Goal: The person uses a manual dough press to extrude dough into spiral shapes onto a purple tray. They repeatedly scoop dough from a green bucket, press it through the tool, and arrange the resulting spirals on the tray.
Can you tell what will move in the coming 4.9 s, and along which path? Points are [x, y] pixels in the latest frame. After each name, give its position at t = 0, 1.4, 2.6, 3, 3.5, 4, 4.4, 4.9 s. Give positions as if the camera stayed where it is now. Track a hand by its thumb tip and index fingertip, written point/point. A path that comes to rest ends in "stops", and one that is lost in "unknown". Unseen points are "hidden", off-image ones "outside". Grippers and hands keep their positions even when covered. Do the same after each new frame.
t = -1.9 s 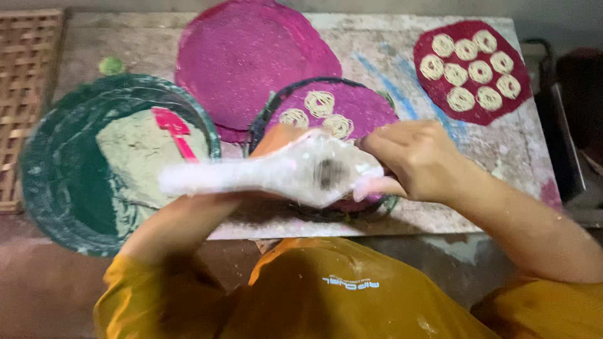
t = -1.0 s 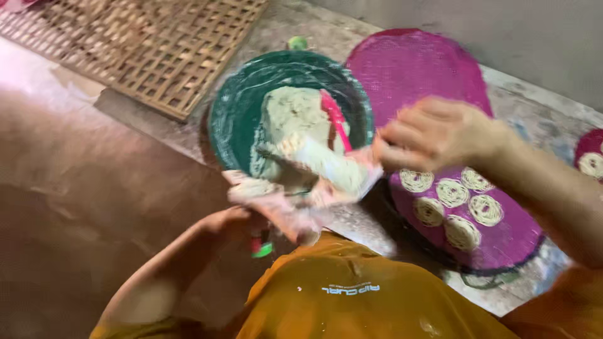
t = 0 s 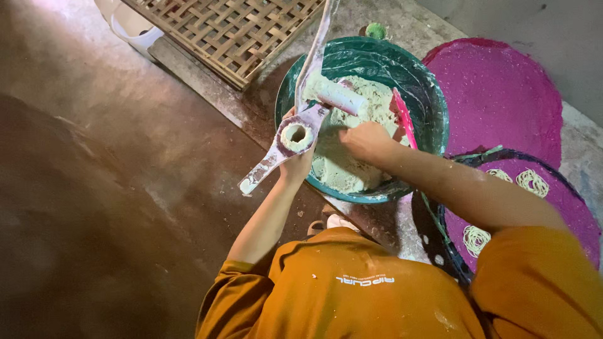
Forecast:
manual dough press: [303, 118] [377, 151] [330, 104] [315, 93] [496, 215] [575, 319] [579, 295] outside
dough-covered metal knife: hidden [403, 165] [345, 155] [346, 146] [347, 151] stops
round black basket tray with purple liner: [509, 212] [509, 212] [509, 212] [509, 212] [509, 212] [509, 212] [509, 212] [484, 228]
left hand: [315, 131]/[302, 111] [379, 165]/[384, 138] [334, 119]/[322, 83] [308, 111]/[283, 70] [444, 240]/[463, 221] [594, 331]/[581, 319] [498, 265]/[528, 220] [433, 196]/[431, 172]
right hand: [354, 142]/[346, 132] [452, 183]/[442, 168] [387, 182]/[374, 163] [382, 176]/[372, 156] outside/[576, 150] outside outside/[554, 310] outside

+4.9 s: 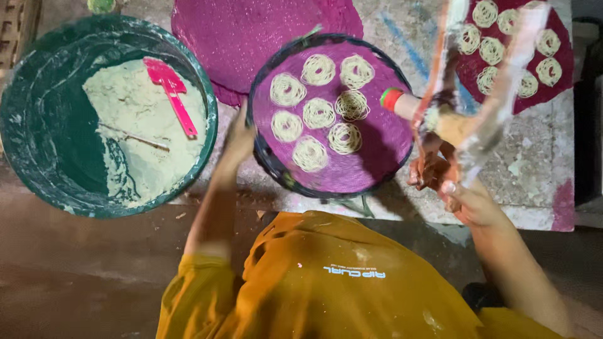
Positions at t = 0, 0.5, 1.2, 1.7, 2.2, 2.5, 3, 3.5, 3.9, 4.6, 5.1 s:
manual dough press: [457, 130] [377, 175] [350, 156] [361, 149] [383, 146] [387, 181] [396, 163] [401, 151] [408, 147] [409, 124] [413, 111]
left hand: [259, 122]/[246, 99] [293, 113]/[332, 91] [275, 97]/[292, 102] [294, 94]/[320, 101] [313, 174]/[317, 148] [310, 114]/[350, 107] [328, 100]/[343, 112] [335, 88]/[350, 100] [356, 119]/[378, 141] [348, 57]/[362, 77] [352, 50]/[364, 66]
right hand: [444, 187]/[425, 150] [414, 188]/[387, 213] [381, 171]/[382, 199] [387, 169]/[388, 191] [410, 171]/[394, 182] [428, 184]/[406, 211] [425, 178]/[429, 205] [431, 169]/[433, 187] [434, 172]/[431, 186] [439, 144]/[443, 164] [436, 127]/[438, 130]

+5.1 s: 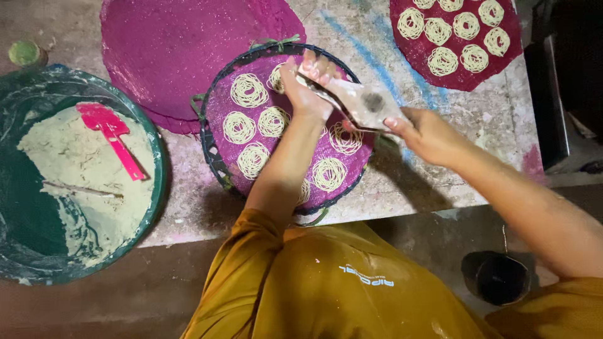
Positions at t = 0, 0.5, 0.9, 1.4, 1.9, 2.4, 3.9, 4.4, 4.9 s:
manual dough press: [363, 105] [373, 104] [399, 85] [413, 146] [434, 126] [455, 147] [457, 138] [456, 133] [350, 136]
round purple mesh sheet: [193, 52] [193, 52] [193, 52] [193, 52] [193, 52] [189, 22] [150, 71] [288, 118] [279, 108]
left hand: [290, 54]/[305, 69] [299, 61]/[328, 64] [341, 109]/[336, 85] [205, 149]/[196, 129] [188, 93]/[174, 73] [190, 83]/[188, 83] [198, 12]/outside [320, 187]/[331, 175] [285, 179]/[284, 138]
right hand: [387, 119]/[393, 120] [403, 118]/[407, 118] [418, 111]/[415, 127] [413, 170]/[433, 173] [431, 144]/[417, 155] [446, 171]/[431, 175] [456, 165]/[440, 162] [451, 162]/[437, 164] [366, 184]/[366, 181]

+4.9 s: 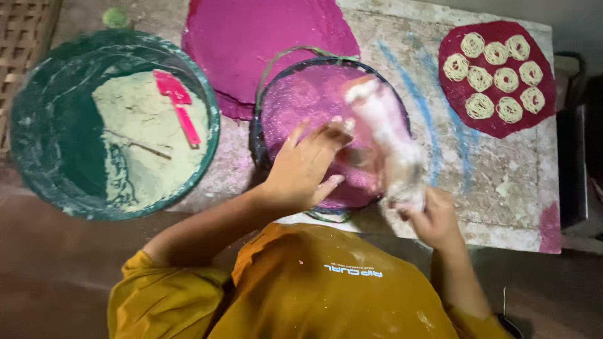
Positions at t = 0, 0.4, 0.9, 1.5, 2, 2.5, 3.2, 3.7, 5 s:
manual dough press: [394, 155] [249, 251] [88, 198] [35, 145] [39, 147] [104, 141] [119, 152] [103, 141] [15, 108]
dough-covered metal knife: [139, 145] [139, 145] [139, 145] [141, 149] [142, 152] [95, 115] [79, 165] hidden [103, 132]
left hand: [336, 176]/[348, 140] [243, 253]/[274, 228] [31, 230]/[65, 209] [56, 145]/[24, 134] [60, 146]/[21, 134] [124, 144]/[80, 108] [145, 171]/[111, 130] [140, 161]/[122, 135] [46, 116]/outside
right hand: [401, 202]/[400, 199] [287, 254]/[287, 216] [167, 119]/[159, 123] [160, 113]/[167, 109] [172, 156]/[167, 149] [133, 108]/[138, 100] [120, 163]/[116, 158] [87, 154]/[77, 149] [121, 130]/[107, 115]

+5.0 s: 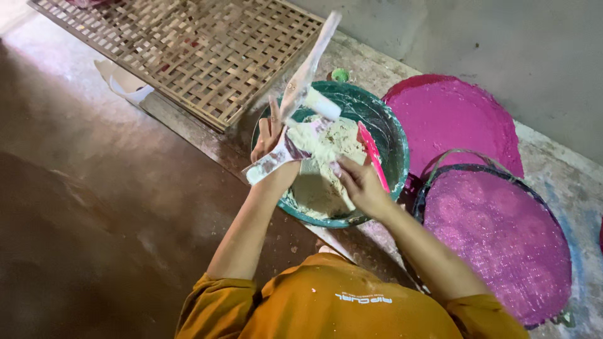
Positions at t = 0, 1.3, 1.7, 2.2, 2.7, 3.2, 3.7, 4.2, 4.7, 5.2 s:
manual dough press: [294, 130] [515, 293] [524, 308] [539, 282] [533, 267] [532, 262] [524, 256] [503, 263] [500, 220] [506, 208]
dough-covered metal knife: [332, 169] [315, 194] stops
left hand: [302, 141]/[277, 102] [509, 320]/[527, 294] [501, 233]/[553, 200] [477, 210]/[494, 201] [466, 193]/[483, 195] [473, 185]/[494, 187] [458, 238]/[457, 228] [452, 178]/[491, 177] [441, 155]/[456, 162] [446, 148]/[462, 155]
right hand: [337, 172]/[332, 156] outside outside [584, 320]/[545, 323] [573, 305]/[544, 331] [568, 300]/[545, 319] [565, 298]/[533, 294] [539, 289]/[508, 301] [534, 239]/[524, 268] [533, 229]/[528, 255]

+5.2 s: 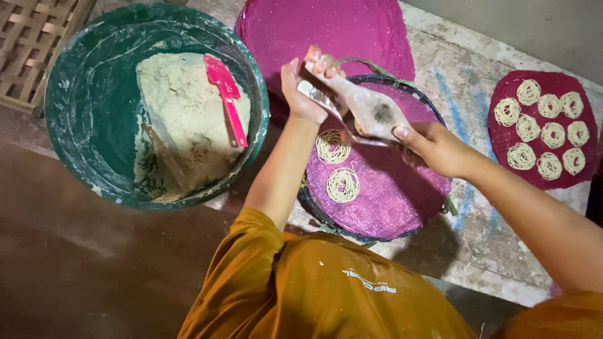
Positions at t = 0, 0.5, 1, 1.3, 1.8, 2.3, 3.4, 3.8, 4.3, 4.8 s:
manual dough press: [369, 115] [379, 108] [451, 154] [476, 194] [412, 162] [374, 93] [382, 78] [417, 79] [405, 87] [403, 91]
left hand: [293, 57]/[311, 62] [317, 114]/[322, 87] [347, 168]/[352, 164] [345, 166]/[347, 161] [339, 149]/[344, 119] [305, 22]/[323, 35] [338, 50]/[358, 83] [352, 73]/[351, 55] [351, 6]/[370, 34] [349, 19]/[365, 39]
right hand: [398, 129]/[402, 154] [402, 131]/[395, 142] [461, 205]/[425, 179] [480, 248]/[441, 208] [432, 201]/[405, 194] [400, 111]/[398, 131] [405, 97]/[397, 108] [438, 103]/[428, 125] [433, 102]/[425, 111] [426, 103]/[424, 130]

